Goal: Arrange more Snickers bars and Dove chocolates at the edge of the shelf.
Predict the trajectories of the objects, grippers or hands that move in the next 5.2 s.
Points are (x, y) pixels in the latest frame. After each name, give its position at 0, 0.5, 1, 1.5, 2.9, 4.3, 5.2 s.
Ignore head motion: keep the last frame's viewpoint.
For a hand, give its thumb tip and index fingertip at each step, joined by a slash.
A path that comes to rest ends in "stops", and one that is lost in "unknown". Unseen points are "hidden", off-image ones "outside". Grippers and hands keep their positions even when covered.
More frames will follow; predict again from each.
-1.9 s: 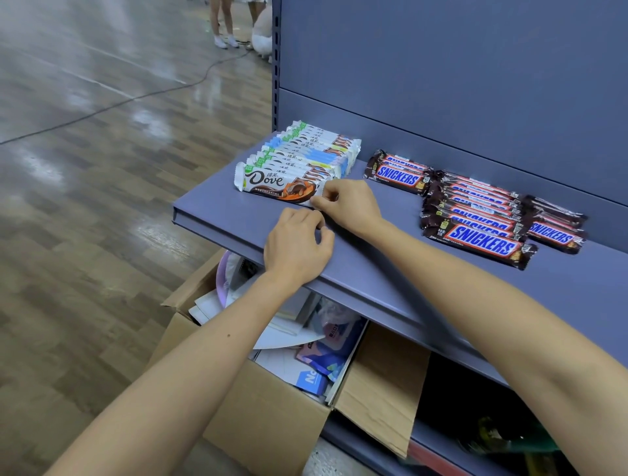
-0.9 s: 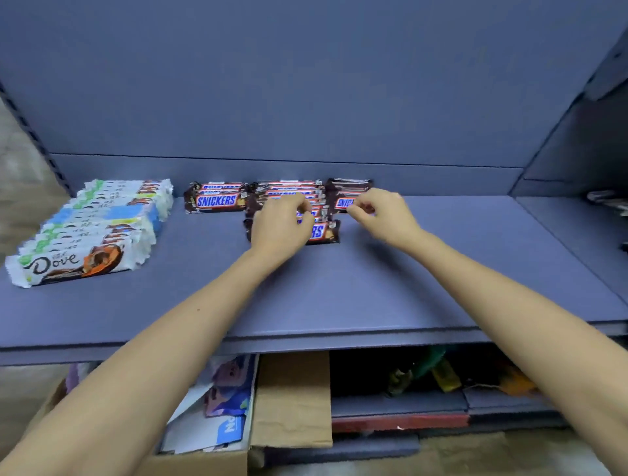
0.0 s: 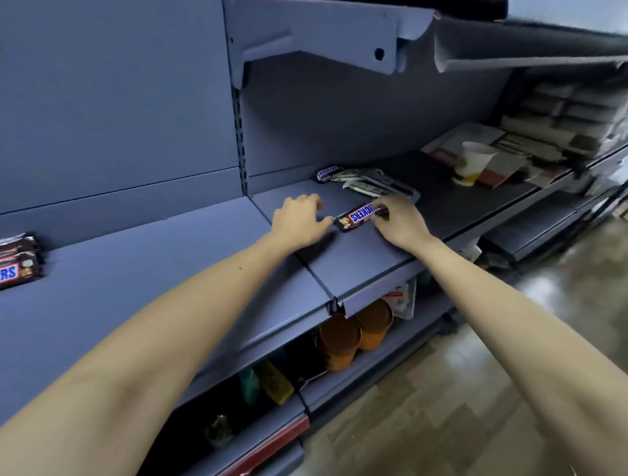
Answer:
large Snickers bar: (361, 214) (366, 211) (322, 208) (183, 230) outside outside outside
yellow and white Dove bar: (367, 188) (367, 188) (362, 189) (241, 229) (158, 282) (158, 282) (166, 265)
left hand: (330, 215)/(316, 206) (368, 221)/(347, 208) (316, 218)/(300, 209) (177, 247)/(165, 234) outside outside (128, 267)/(117, 223)
right hand: (374, 216)/(370, 210) (387, 206)/(395, 185) (364, 202)/(377, 207) (248, 244)/(255, 233) outside outside (153, 248)/(150, 270)

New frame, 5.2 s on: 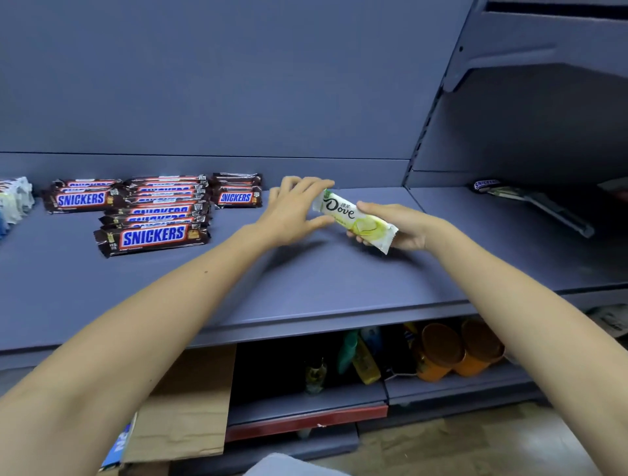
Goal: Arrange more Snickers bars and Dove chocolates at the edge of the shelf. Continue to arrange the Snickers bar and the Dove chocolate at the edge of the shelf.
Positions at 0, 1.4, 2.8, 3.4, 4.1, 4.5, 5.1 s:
yellow and white Dove bar: (357, 221) (26, 237) outside stops
left hand: (333, 214)/(331, 180) outside outside (232, 192)/(240, 190) (482, 210)/(483, 208) (502, 211)/(496, 194) (505, 201)/(488, 180)
right hand: (354, 205)/(345, 222) (43, 224)/(56, 227) outside (288, 189)/(299, 207) (540, 229)/(540, 218) (576, 229)/(584, 214) (560, 225)/(572, 221)

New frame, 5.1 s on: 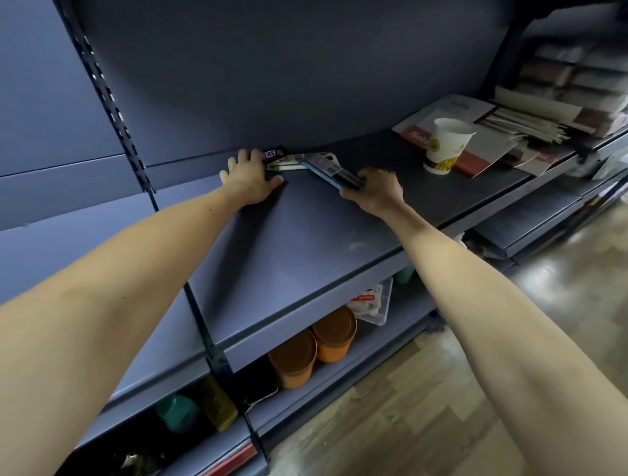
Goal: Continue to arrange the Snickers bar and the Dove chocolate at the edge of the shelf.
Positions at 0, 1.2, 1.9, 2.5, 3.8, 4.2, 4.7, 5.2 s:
small Snickers bar: (270, 155) outside outside outside outside outside outside outside
blue and pink Dove bar: (332, 172) (2, 267) outside outside stops
left hand: (282, 176)/(261, 153) outside outside outside outside outside outside outside
right hand: (339, 191)/(355, 181) (10, 271)/(22, 258) outside outside outside outside outside outside

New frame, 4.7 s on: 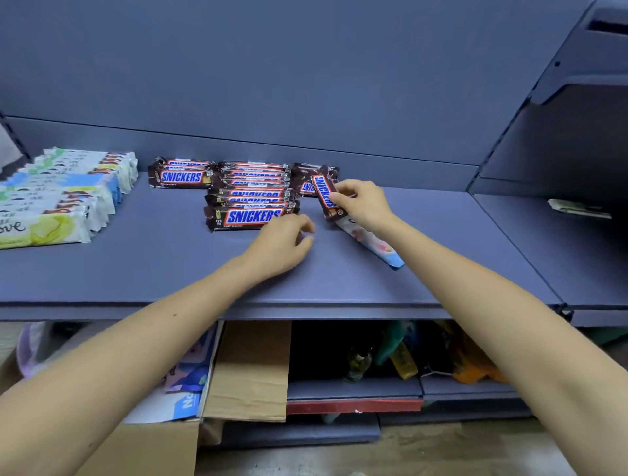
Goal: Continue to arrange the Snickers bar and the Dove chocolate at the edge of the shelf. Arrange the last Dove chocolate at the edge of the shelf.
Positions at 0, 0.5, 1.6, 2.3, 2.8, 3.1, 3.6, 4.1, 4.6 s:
blue and pink Dove bar: (370, 241) (370, 241) (373, 236) (286, 236) (132, 242) (64, 242) (1, 236) (22, 237) (8, 239)
left hand: (309, 234)/(311, 229) (316, 227)/(310, 230) (316, 227)/(313, 230) (265, 233)/(267, 223) (85, 268)/(67, 249) (62, 294)/(58, 266) (66, 290)/(51, 261) (68, 289)/(58, 263) (220, 215)/(219, 200)
right hand: (331, 195)/(328, 193) (327, 190)/(323, 185) (350, 240)/(358, 212) (294, 248)/(294, 218) (167, 237)/(175, 234) (95, 238)/(108, 235) (26, 237)/(47, 226) (65, 230)/(67, 218) (257, 213)/(253, 208)

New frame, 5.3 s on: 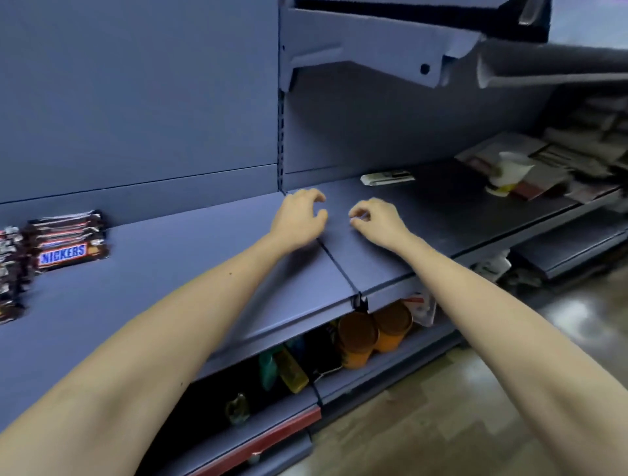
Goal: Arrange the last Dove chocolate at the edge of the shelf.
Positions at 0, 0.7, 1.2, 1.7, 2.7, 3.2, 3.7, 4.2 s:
yellow and white Dove bar: (388, 178) (388, 178) (386, 177) (369, 179) (236, 196) (48, 236) outside outside
left hand: (320, 209)/(321, 198) (342, 210)/(339, 201) (322, 210)/(321, 203) (317, 204)/(317, 196) (235, 198)/(236, 195) (23, 277)/(15, 269) outside outside
right hand: (354, 221)/(351, 219) (366, 191)/(372, 178) (368, 178)/(374, 177) (357, 170)/(363, 177) (264, 192)/(259, 203) (87, 245)/(83, 246) outside outside

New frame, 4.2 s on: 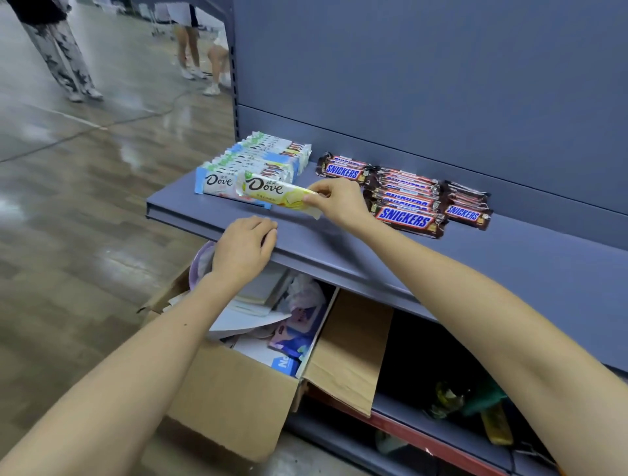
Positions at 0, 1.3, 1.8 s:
yellow and white Dove bar: (280, 193) (230, 186) (224, 186)
left hand: (271, 232)/(270, 237) (273, 236)/(273, 220) (273, 237)/(273, 221)
right hand: (305, 196)/(304, 197) (259, 198)/(263, 183) (257, 193)/(260, 181)

